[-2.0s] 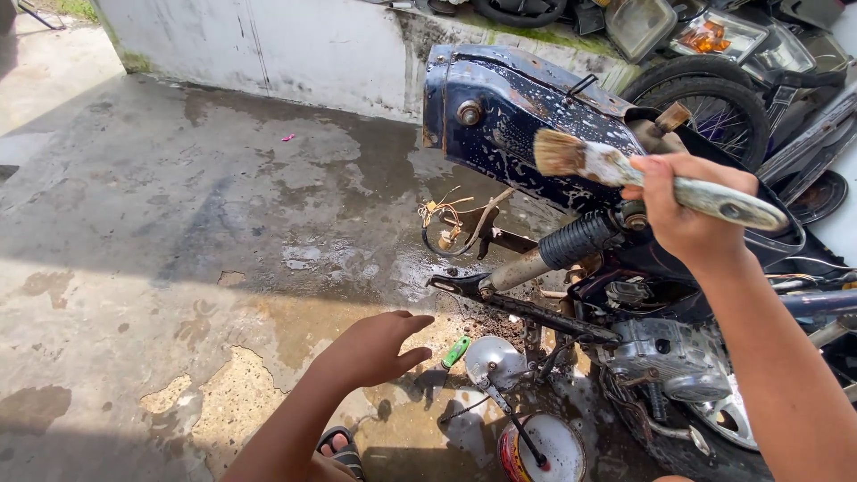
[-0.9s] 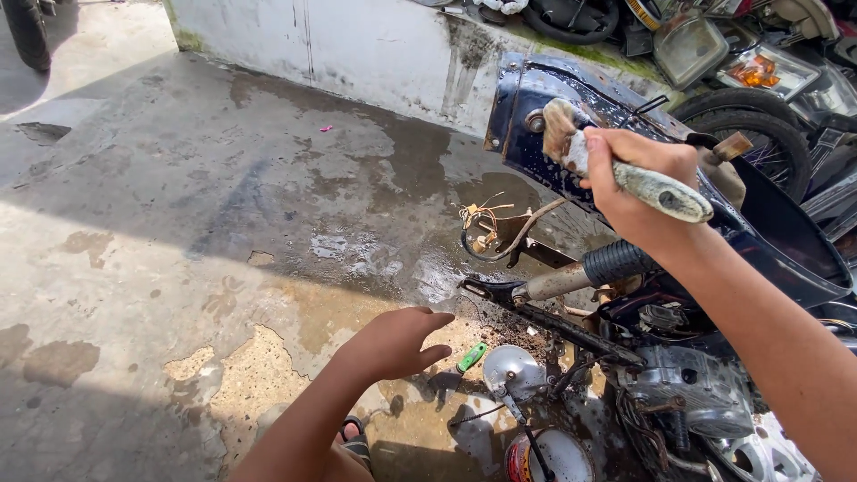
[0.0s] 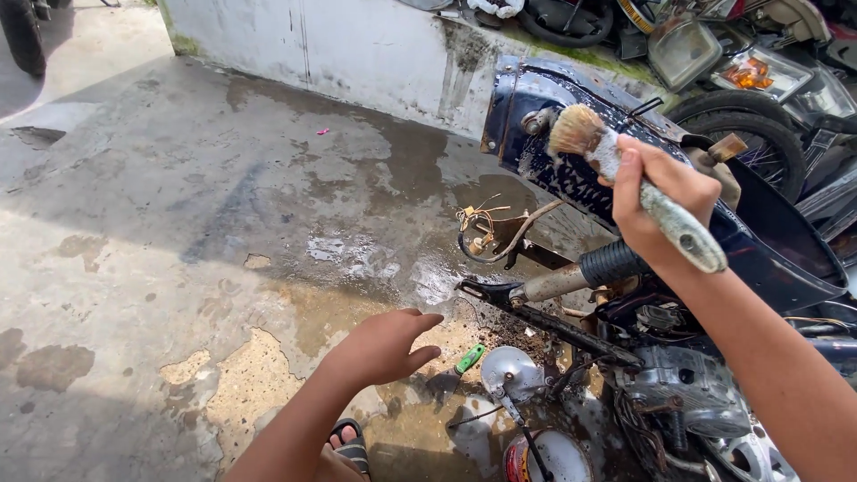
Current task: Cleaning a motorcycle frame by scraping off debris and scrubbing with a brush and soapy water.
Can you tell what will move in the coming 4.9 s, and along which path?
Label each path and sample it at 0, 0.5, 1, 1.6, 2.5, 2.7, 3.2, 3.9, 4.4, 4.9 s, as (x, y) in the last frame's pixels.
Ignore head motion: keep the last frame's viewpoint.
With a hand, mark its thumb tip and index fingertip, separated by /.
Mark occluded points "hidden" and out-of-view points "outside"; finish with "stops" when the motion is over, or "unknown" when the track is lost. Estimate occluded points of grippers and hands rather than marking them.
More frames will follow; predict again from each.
paintbrush with worn green handle: (632, 185) (638, 207) (651, 233) (734, 245) (723, 246) (698, 239) (677, 207) (608, 194) (626, 185) (677, 218)
left hand: (438, 352)/(442, 319) (448, 318)/(443, 299) (506, 293)/(508, 273) (532, 297)/(528, 280) (529, 298)/(531, 280) (524, 297)/(525, 277) (504, 288)/(506, 268) (497, 284)/(497, 264) (491, 286)/(492, 265) (499, 285)/(497, 264)
right hand: (632, 148)/(621, 140) (633, 187)/(625, 176) (636, 220)/(627, 217) (726, 218)/(713, 204) (700, 235)/(686, 226) (672, 230)/(669, 227) (663, 187)/(651, 179) (590, 180)/(582, 183) (608, 163)/(601, 171) (657, 200)/(646, 190)

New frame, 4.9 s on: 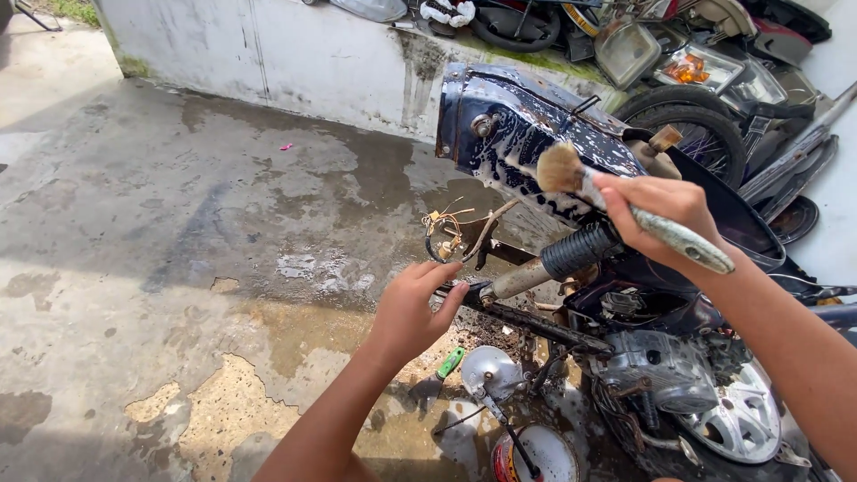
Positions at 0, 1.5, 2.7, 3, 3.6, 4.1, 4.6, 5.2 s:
paintbrush with worn green handle: (625, 208) (738, 247) (635, 318) (611, 326) (633, 312) (618, 312) (631, 311) (612, 318)
left hand: (467, 286)/(464, 266) (494, 299)/(489, 278) (515, 298)/(515, 280) (512, 297)/(513, 279) stops
right hand: (606, 191)/(595, 183) (723, 218)/(710, 209) (635, 289)/(627, 272) (601, 292)/(597, 281) (641, 288)/(632, 267) (615, 284)/(609, 269) (634, 287)/(629, 270) (608, 286)/(603, 270)

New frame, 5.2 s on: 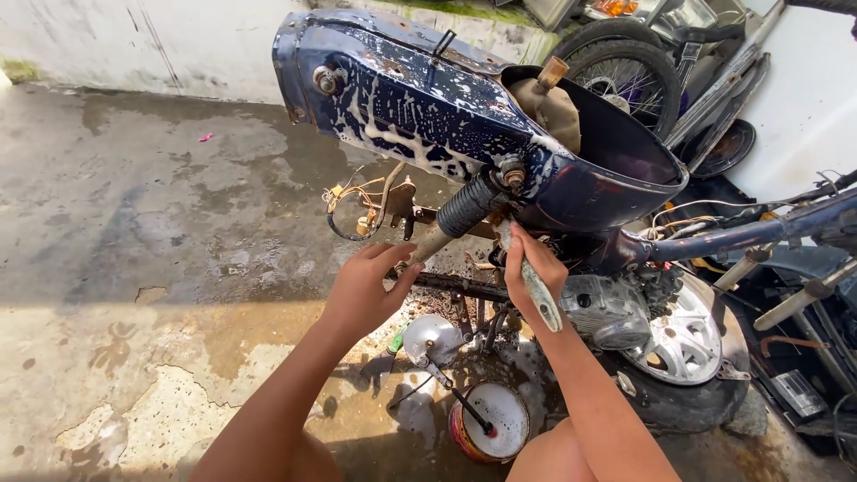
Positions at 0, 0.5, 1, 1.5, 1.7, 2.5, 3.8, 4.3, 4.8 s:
paintbrush with worn green handle: (525, 269) (523, 269) (521, 396) (545, 377) (534, 329) (385, 170) (407, 181) (398, 184) (383, 176)
left hand: (416, 269)/(417, 249) (419, 281)/(423, 264) (449, 358)/(455, 347) (447, 330)/(454, 307) (496, 361)/(494, 299) (417, 175)/(416, 154) (439, 182)/(440, 168) (437, 189)/(427, 171) (424, 188)/(414, 170)
right hand: (517, 237)/(511, 222) (509, 246)/(505, 233) (508, 390)/(505, 395) (531, 368)/(531, 373) (515, 314)/(508, 316) (494, 350)/(493, 300) (512, 367)/(503, 335) (501, 370)/(493, 343) (522, 380)/(512, 348)

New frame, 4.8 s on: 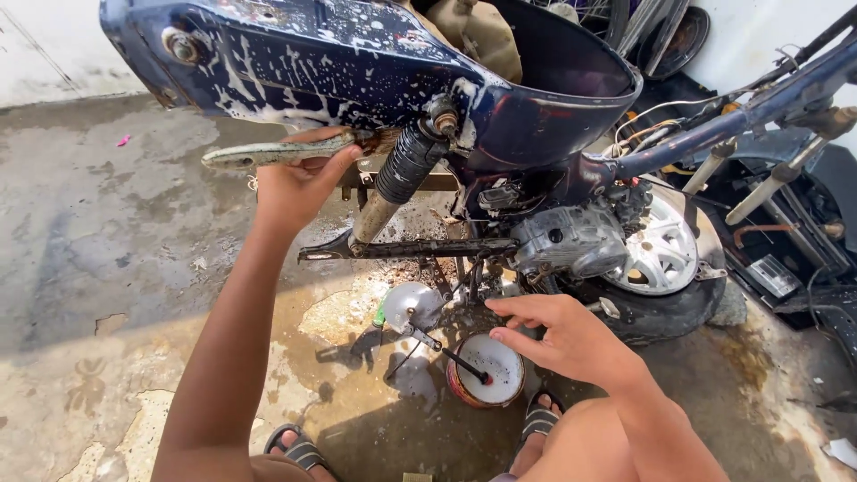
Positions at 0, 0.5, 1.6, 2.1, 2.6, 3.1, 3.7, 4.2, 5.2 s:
paintbrush with worn green handle: (305, 149) (199, 134) (103, 137) (103, 136) (93, 130) (92, 144) (69, 143) (108, 143) (166, 175)
left hand: (355, 153)/(339, 134) (247, 125)/(231, 102) (132, 123)/(115, 105) (133, 123)/(127, 110) (128, 115)/(116, 98) (128, 122)/(81, 96) (100, 118)/(68, 99) (143, 118)/(115, 95) (192, 160)/(180, 144)
right hand: (496, 335)/(482, 304) (510, 324)/(493, 290) (445, 306)/(432, 285) (441, 304)/(429, 286) (447, 305)/(434, 285) (448, 307)/(433, 284) (452, 310)/(435, 289) stops

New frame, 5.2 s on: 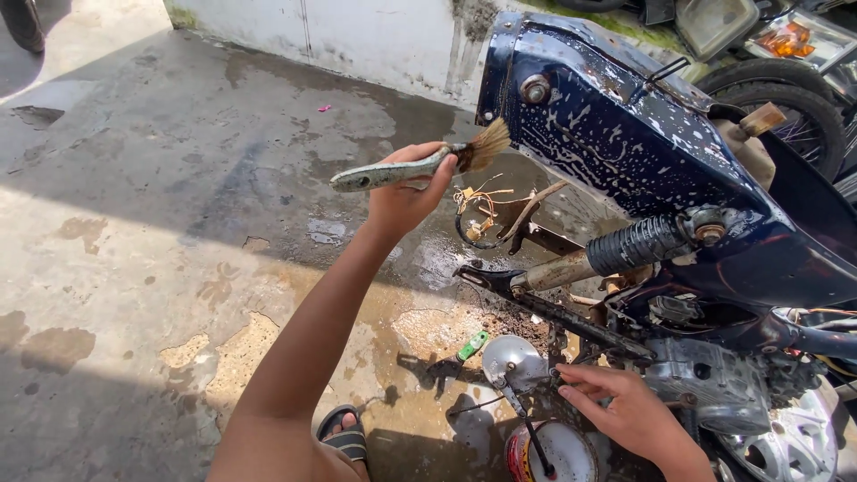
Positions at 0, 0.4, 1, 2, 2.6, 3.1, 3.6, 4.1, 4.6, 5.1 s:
paintbrush with worn green handle: (426, 166) (427, 164) (437, 191) (441, 191) (423, 185) (421, 143) (408, 103) (407, 136) (407, 123) (409, 114)
left hand: (452, 164)/(449, 148) (453, 157)/(449, 142) (470, 189)/(467, 169) (469, 188)/(465, 169) (455, 180)/(444, 158) (452, 133)/(441, 111) (438, 86)/(428, 65) (445, 130)/(442, 113) (448, 121)/(440, 97) (450, 111)/(443, 87)
right hand: (570, 395)/(555, 366) (564, 396)/(551, 366) (567, 401)/(554, 371) (568, 401)/(553, 370) (567, 399)/(554, 370) (556, 393)/(543, 367) (560, 399)/(545, 372) (558, 404)/(544, 376) stops

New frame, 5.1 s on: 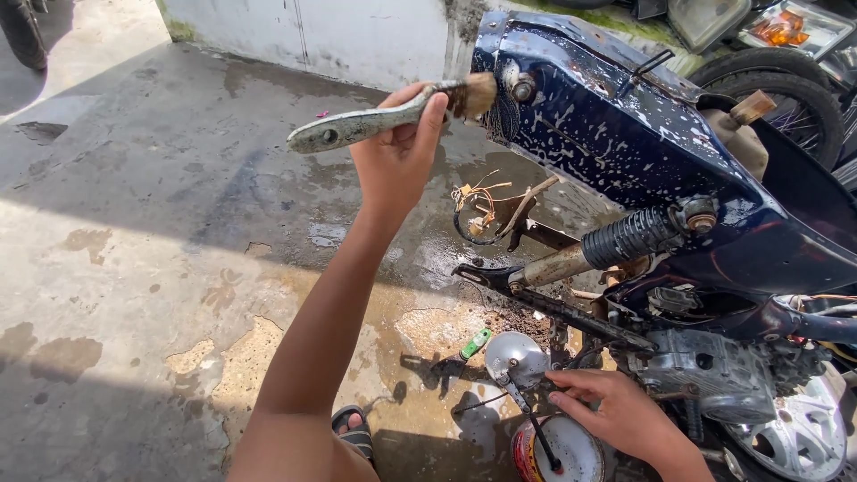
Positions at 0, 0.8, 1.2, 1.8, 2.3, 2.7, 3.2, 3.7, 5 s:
paintbrush with worn green handle: (399, 114) (435, 151) (435, 136) (395, 104) (367, 110) (391, 110) (439, 118) (508, 131) (505, 121)
left hand: (440, 109)/(432, 86) (468, 155)/(469, 138) (470, 137)/(469, 126) (431, 93)/(423, 76) (399, 98)/(394, 80) (424, 98)/(417, 78) (478, 114)/(472, 92) (549, 122)/(547, 103) (528, 126)/(529, 105)
right hand: (557, 401)/(542, 373) (559, 401)/(544, 375) (553, 402)/(539, 375) (560, 409)/(544, 377) (561, 407)/(545, 377) (559, 408)/(544, 379) (547, 405)/(532, 378) (556, 420)/(540, 389) (573, 433)/(554, 401)

